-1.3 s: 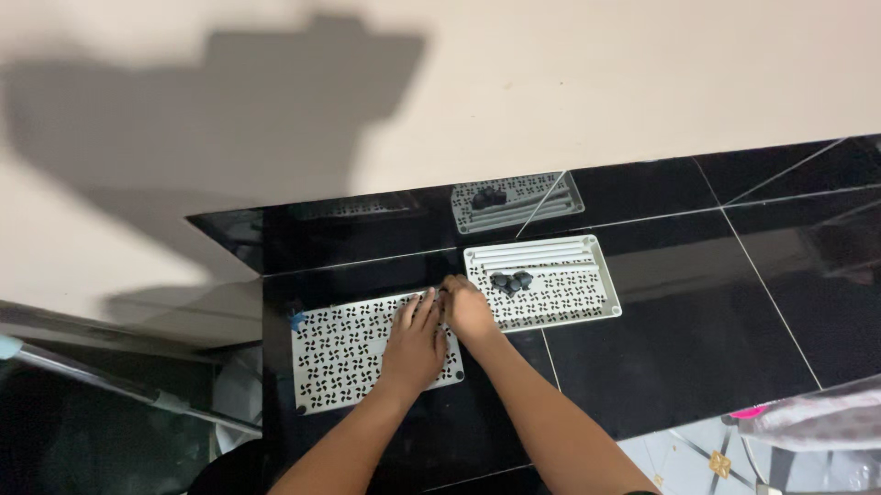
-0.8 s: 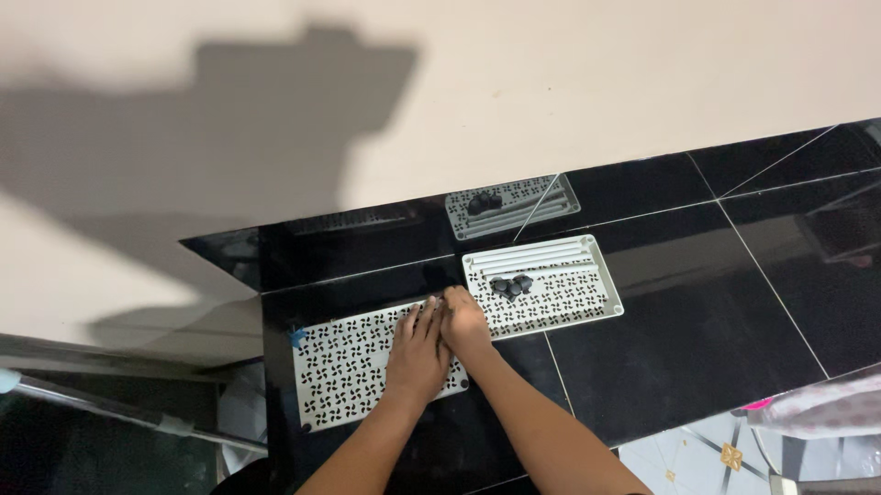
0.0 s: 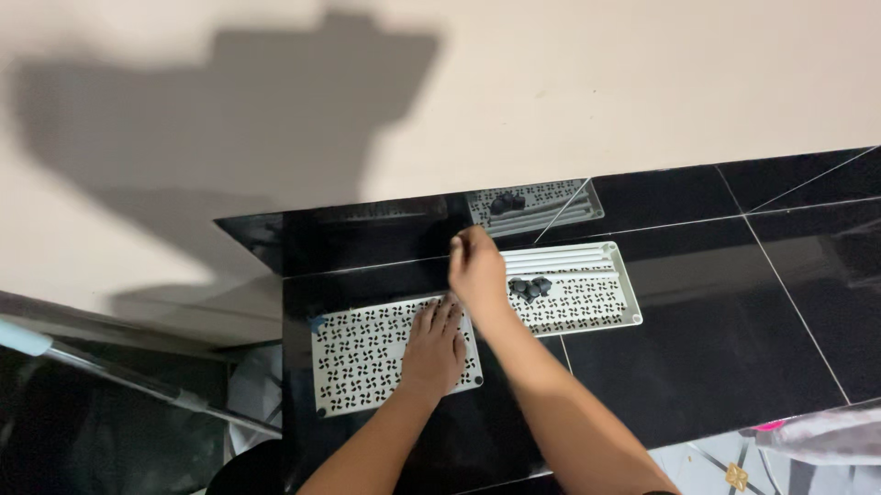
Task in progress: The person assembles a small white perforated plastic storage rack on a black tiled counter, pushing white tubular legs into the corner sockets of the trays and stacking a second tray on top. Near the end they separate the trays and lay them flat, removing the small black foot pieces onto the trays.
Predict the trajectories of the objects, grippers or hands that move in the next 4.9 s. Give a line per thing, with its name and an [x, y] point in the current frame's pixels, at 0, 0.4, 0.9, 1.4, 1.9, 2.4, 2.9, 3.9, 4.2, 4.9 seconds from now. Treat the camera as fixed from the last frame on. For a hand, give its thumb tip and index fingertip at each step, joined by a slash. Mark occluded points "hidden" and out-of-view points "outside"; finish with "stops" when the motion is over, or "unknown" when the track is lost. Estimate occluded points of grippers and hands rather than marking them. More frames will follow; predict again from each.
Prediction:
small black foot piece: [527, 287] [557, 285] [558, 284] [557, 285] [557, 285] hidden hidden hidden hidden hidden
small black foot piece: [478, 380] [478, 380] [478, 380] [474, 379] [520, 335] [561, 297] [558, 283] hidden hidden hidden
left hand: [459, 337]/[454, 305] [459, 335]/[455, 303] [440, 346]/[438, 319] [469, 383]/[476, 347] [463, 382]/[476, 347] [496, 365]/[494, 334] [514, 366]/[518, 325] [340, 410]/[321, 378] [334, 409]/[323, 384] [333, 411]/[326, 390]
right hand: [457, 246]/[460, 244] [559, 277]/[560, 279] [563, 279]/[564, 274] [482, 380]/[480, 370] [484, 340]/[492, 341] [563, 302]/[567, 296] [558, 286]/[563, 280] [363, 390]/[359, 378] [334, 403]/[326, 394] [332, 408]/[327, 403]

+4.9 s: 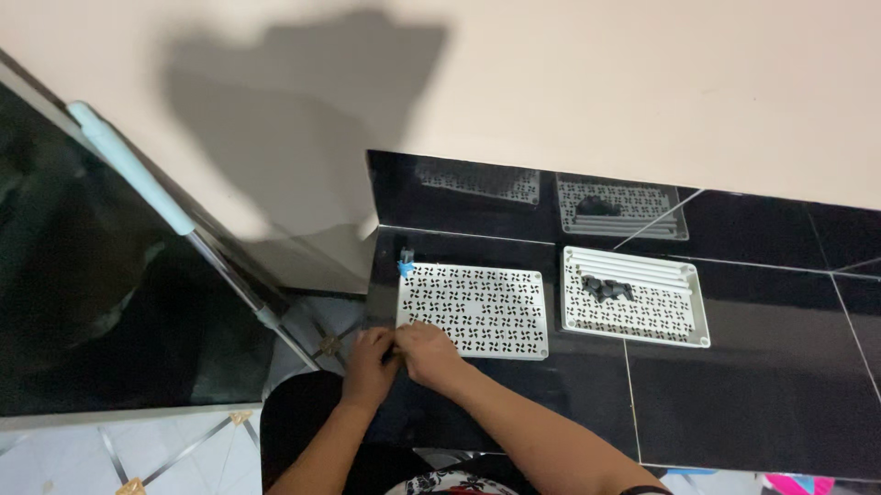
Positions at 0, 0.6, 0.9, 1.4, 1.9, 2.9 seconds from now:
white perforated tray with blue corner piece: [472, 311] [472, 311] [472, 311] [471, 312] [474, 306] [488, 276]
small black foot piece: [395, 348] [510, 330] [565, 321] [651, 307] [658, 310] [658, 310]
left hand: [401, 354]/[399, 333] [405, 347]/[398, 327] [404, 344]/[402, 321] [410, 308]/[395, 291] [410, 300]/[405, 277] [478, 305]/[485, 287]
right hand: [402, 351]/[399, 345] [366, 345]/[364, 337] [535, 298]/[537, 289] [632, 300]/[636, 299] [539, 308]/[541, 298] [642, 305]/[652, 298]

